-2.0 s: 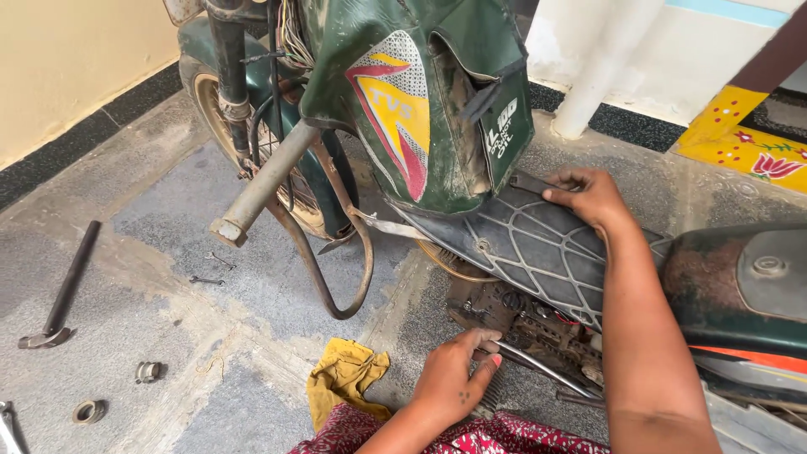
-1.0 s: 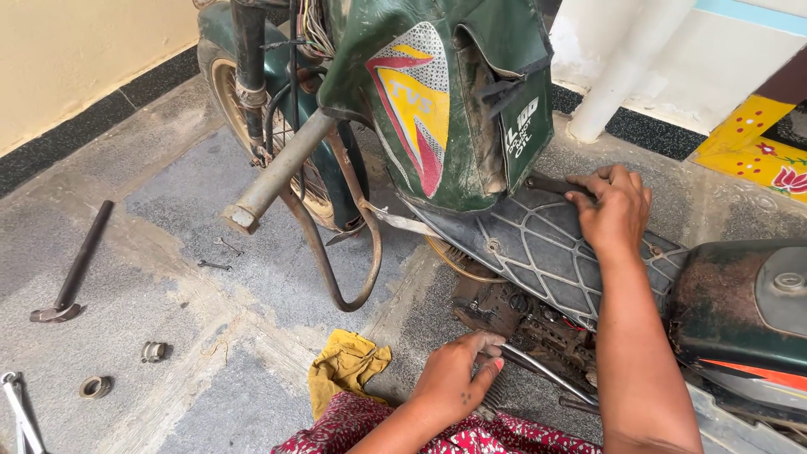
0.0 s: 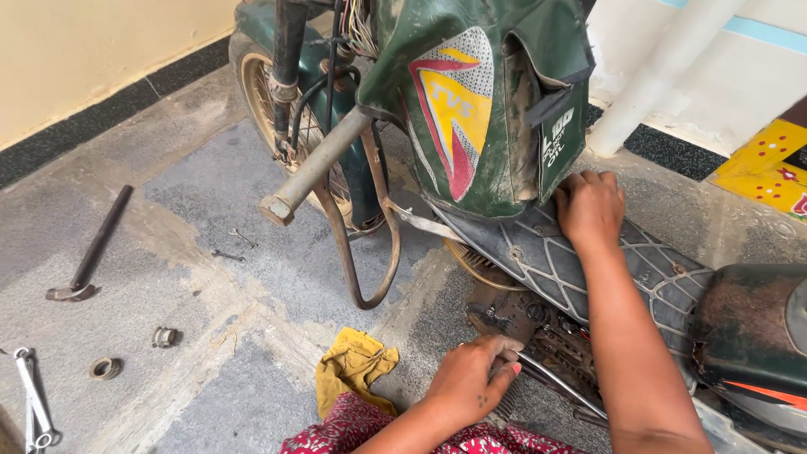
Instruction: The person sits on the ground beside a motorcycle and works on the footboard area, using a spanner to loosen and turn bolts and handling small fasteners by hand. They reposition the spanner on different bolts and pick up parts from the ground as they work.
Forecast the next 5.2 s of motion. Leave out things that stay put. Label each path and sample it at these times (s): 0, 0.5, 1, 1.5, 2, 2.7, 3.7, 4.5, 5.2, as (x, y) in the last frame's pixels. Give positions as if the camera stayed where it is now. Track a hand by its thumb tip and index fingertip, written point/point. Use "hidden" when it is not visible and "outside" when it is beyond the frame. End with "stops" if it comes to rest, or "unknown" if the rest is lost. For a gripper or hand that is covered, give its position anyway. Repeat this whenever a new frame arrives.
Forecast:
small metal bolt: hidden hidden (578, 193) (582, 192) (551, 233) (500, 300) (497, 300) (627, 371) hidden
left hand: (515, 368)/(517, 348) (517, 370)/(518, 350) (516, 370)/(516, 352) (518, 373)/(518, 354) (513, 363)/(512, 349) (498, 306)/(504, 299) (493, 308)/(496, 288) (503, 339)/(510, 320) (467, 325)/(472, 318)
right hand: (556, 192)/(563, 185) (552, 193)/(558, 185) (562, 189)/(565, 182) (566, 183)/(572, 177) (555, 191)/(558, 182) (508, 305)/(509, 294) (505, 315)/(505, 304) (619, 377)/(634, 370) outside

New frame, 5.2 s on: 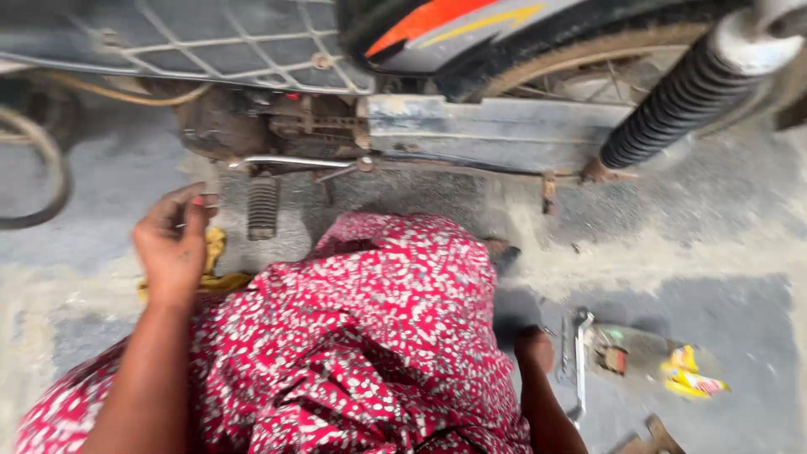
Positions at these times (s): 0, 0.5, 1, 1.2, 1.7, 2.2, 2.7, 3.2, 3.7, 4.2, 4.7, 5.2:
flat rusty metal spanner: outside outside outside outside outside outside (238, 24) stops
left hand: (196, 199)/(200, 187) (170, 199)/(172, 181) (166, 203)/(160, 179) (159, 201)/(155, 179) (141, 194)/(132, 167) (169, 214)/(159, 190) (180, 209)/(171, 198) (219, 190)/(220, 174) (231, 191)/(233, 176) (235, 194)/(239, 182) stops
right hand: (518, 330)/(523, 330) (527, 257)/(531, 258) (197, 28)/outside outside (227, 15)/outside (227, 24)/outside outside outside outside outside outside outside

